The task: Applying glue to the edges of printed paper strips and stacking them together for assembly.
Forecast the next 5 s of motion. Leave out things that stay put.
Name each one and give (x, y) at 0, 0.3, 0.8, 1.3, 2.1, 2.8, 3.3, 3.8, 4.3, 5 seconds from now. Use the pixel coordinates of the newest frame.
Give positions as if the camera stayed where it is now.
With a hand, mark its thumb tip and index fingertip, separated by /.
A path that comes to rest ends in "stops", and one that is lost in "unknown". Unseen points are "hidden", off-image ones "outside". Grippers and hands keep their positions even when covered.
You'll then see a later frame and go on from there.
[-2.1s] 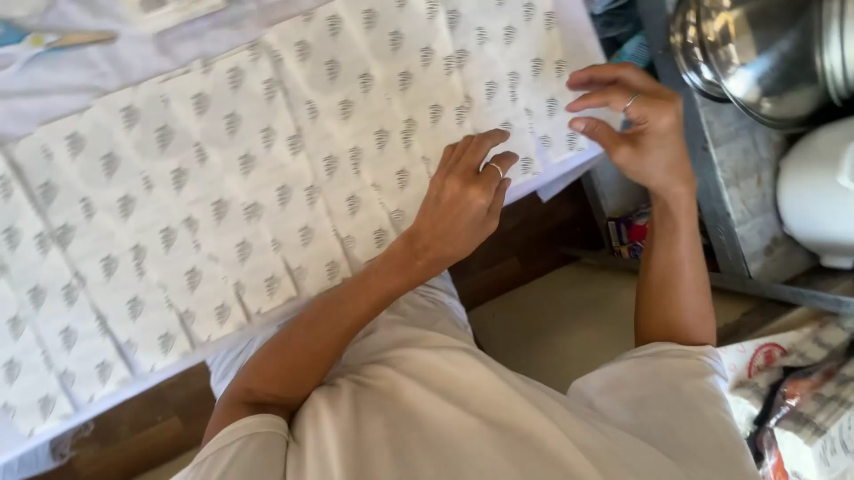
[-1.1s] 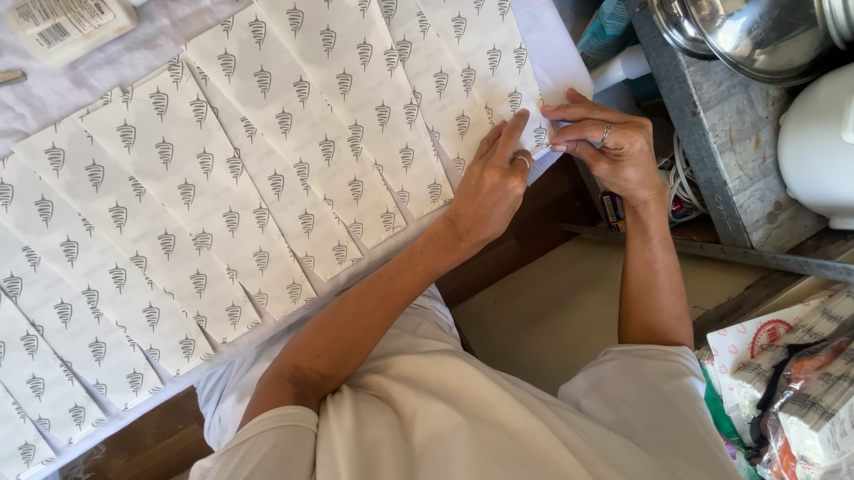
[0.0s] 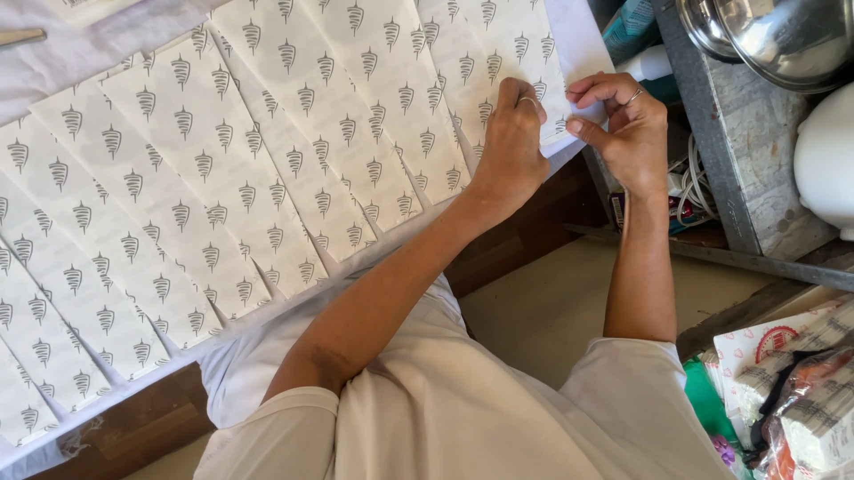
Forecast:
printed paper strip: (460, 67) (460, 67) (460, 67) (467, 63) (471, 69) (474, 78) (462, 57) (463, 55) (478, 79) (478, 79)
left hand: (525, 144)/(538, 126) (528, 133)/(535, 124) (521, 142)/(534, 140) (492, 180)/(495, 155) (495, 172)/(489, 174) (486, 173)/(491, 164) (470, 182)/(485, 171) (477, 181)/(499, 165) (444, 205)/(442, 187) (441, 201)/(435, 207)
right hand: (563, 123)/(582, 106) (562, 123)/(581, 107) (561, 117)/(576, 104) (513, 167)/(513, 150) (517, 159)/(521, 158) (512, 145)/(519, 141) (509, 152)/(506, 154) (513, 143)/(504, 152) (459, 202)/(456, 184) (459, 191)/(468, 192)

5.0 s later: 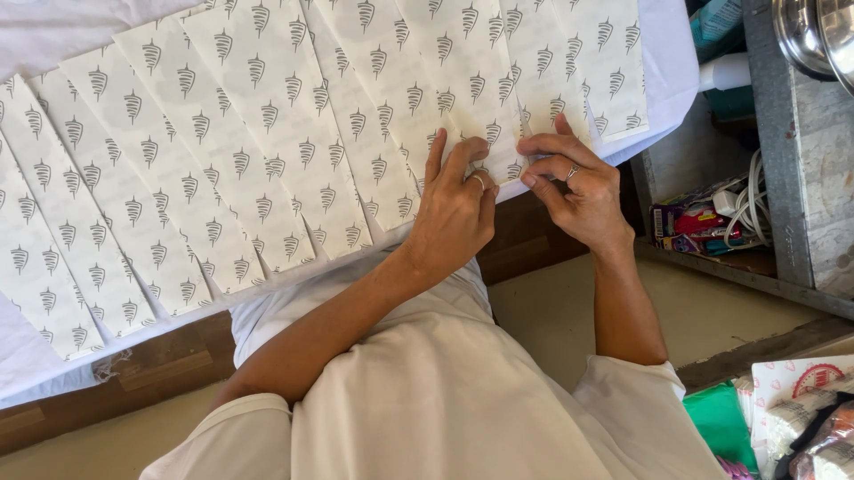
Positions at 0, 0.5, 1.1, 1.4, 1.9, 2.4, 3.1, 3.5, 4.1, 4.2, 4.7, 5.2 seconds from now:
printed paper strip: (411, 85) (411, 85) (411, 85) (411, 85) (414, 96) (420, 98) (418, 97) (416, 98) (405, 91) (408, 93) (399, 106) (399, 106)
printed paper strip: (363, 109) (363, 109) (363, 109) (363, 109) (363, 109) (363, 109) (363, 109) (363, 109) (363, 109) (363, 109) (357, 128) (360, 133)
left hand: (495, 180)/(488, 185) (487, 182)/(487, 168) (491, 180)/(485, 163) (482, 186)/(485, 168) (433, 216)/(427, 197) (439, 214)/(435, 214) (435, 204)/(431, 206) (427, 207)/(429, 189) (435, 199)/(433, 188) (432, 198)/(434, 189) (371, 239)/(366, 225) (377, 242)/(374, 240)
right hand: (516, 172)/(526, 174) (501, 170)/(514, 150) (514, 162)/(516, 154) (490, 175)/(510, 154) (458, 204)/(450, 181) (469, 207)/(467, 199) (459, 192)/(468, 192) (460, 190)/(462, 185) (446, 194)/(456, 185) (456, 189)/(458, 185) (399, 234)/(387, 217) (408, 231)/(403, 226)

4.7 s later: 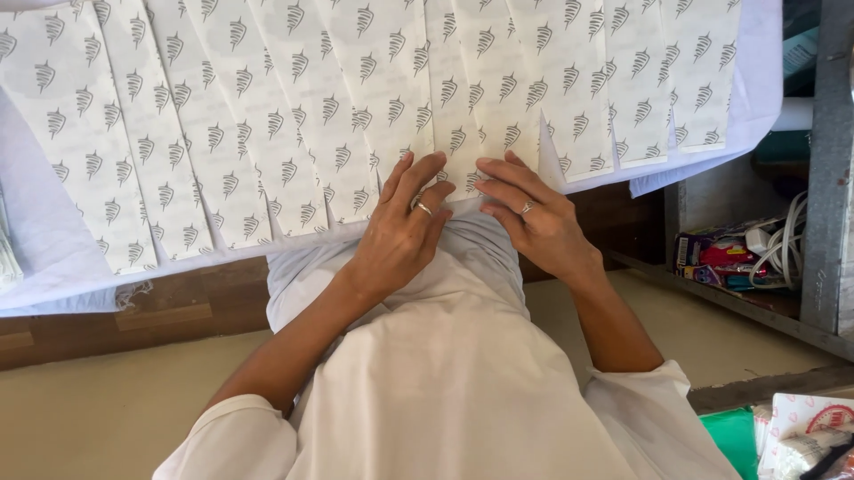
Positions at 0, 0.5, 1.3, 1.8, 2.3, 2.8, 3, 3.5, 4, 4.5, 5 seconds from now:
left hand: (449, 204)/(450, 188) (453, 208)/(448, 206) (443, 199)/(443, 189) (459, 192)/(448, 183) (459, 191)/(464, 177) (454, 191)/(454, 172) (448, 191)/(455, 177) (398, 229)/(395, 213) (399, 219)/(395, 217) (397, 208)/(391, 202) (397, 206)/(395, 193)
right hand: (479, 203)/(474, 183) (484, 203)/(481, 197) (475, 188)/(481, 181) (480, 186)/(482, 180) (511, 180)/(509, 162) (470, 186)/(479, 164) (481, 182)/(479, 167) (429, 213)/(422, 199) (428, 215)/(429, 211) (419, 206)/(425, 200) (426, 200)/(421, 193)

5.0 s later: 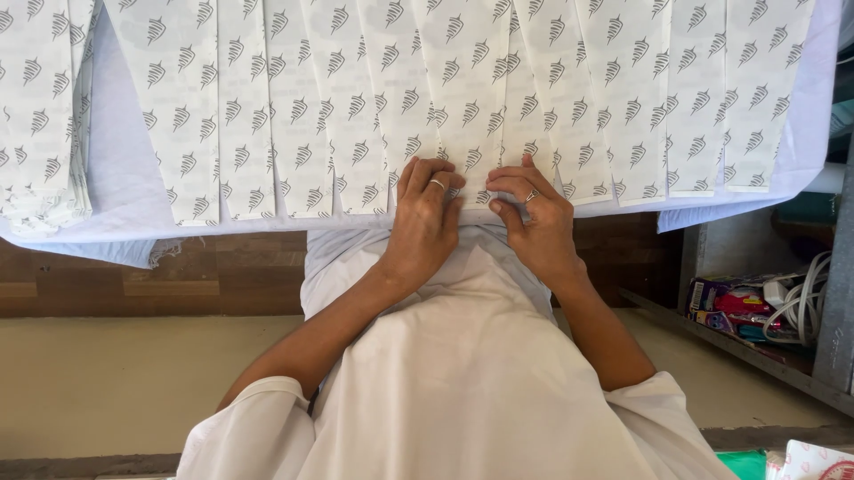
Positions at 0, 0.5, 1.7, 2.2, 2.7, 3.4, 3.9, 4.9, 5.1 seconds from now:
left hand: (458, 198)/(460, 185) (454, 201)/(460, 191) (404, 211)/(398, 208) (406, 203)/(397, 206) (415, 202)/(402, 193) (404, 202)/(401, 199) (358, 218)/(349, 197) (349, 208)/(343, 213) (350, 207)/(340, 206)
right hand: (490, 196)/(488, 188) (482, 195)/(486, 186) (433, 209)/(435, 207) (427, 198)/(434, 198) (433, 200)/(430, 192) (426, 200)/(431, 193) (421, 203)/(412, 187) (370, 208)/(383, 213) (370, 205)/(375, 202)

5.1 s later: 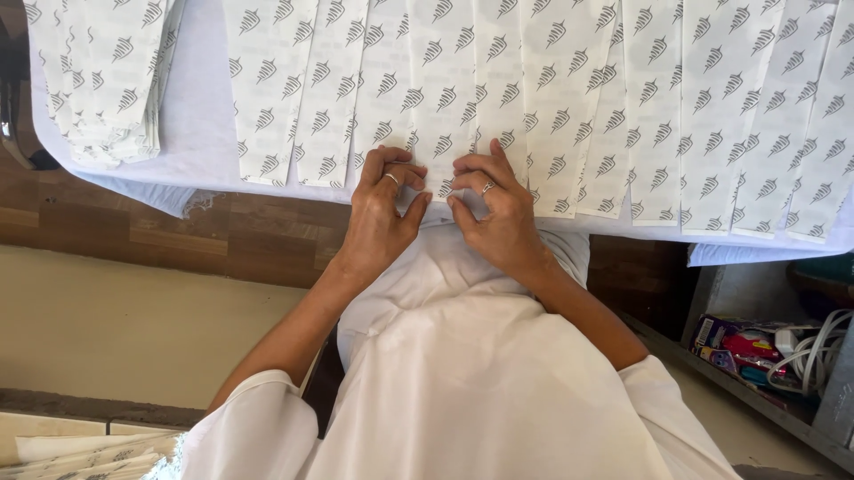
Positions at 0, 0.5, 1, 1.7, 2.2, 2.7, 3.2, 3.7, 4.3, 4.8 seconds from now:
left hand: (426, 191)/(417, 188) (425, 185)/(421, 184) (422, 190)/(420, 189) (362, 194)/(359, 180) (364, 187)/(357, 190) (362, 181)/(355, 175) (371, 179)/(356, 175) (352, 183)/(359, 187) (302, 191)/(298, 184) (300, 187)/(298, 185)
right hand: (448, 193)/(456, 191) (452, 192)/(453, 186) (441, 190)/(455, 181) (383, 199)/(386, 183) (387, 190)/(398, 194) (382, 185)/(384, 174) (395, 187)/(388, 176) (398, 188)/(387, 175) (323, 196)/(327, 181) (322, 190)/(332, 186)

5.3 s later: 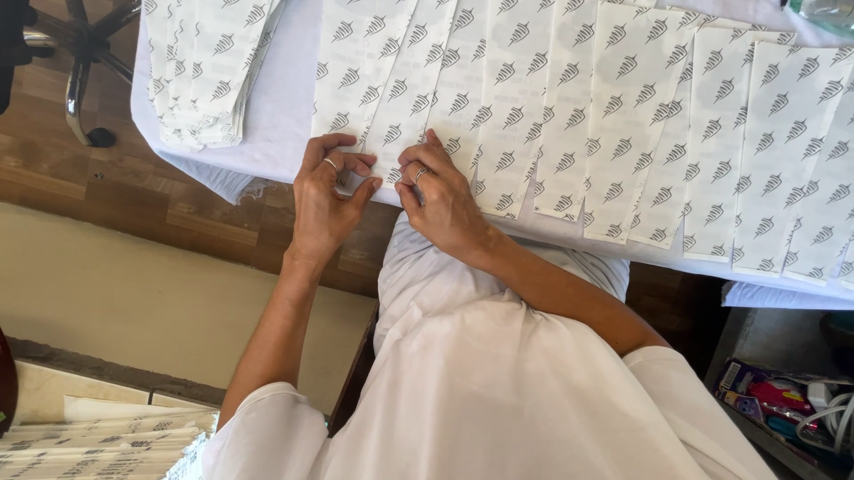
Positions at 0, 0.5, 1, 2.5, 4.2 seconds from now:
printed paper strip: (354, 73) (354, 73) (354, 73) (346, 80) (381, 34)
left hand: (376, 176)/(364, 176) (361, 174)/(367, 177) (365, 172)/(368, 177) (322, 165)/(308, 170) unknown
right hand: (395, 182)/(405, 184) (402, 181)/(396, 173) (404, 182)/(397, 172) (339, 169)/(349, 177) (429, 200)/(462, 203)

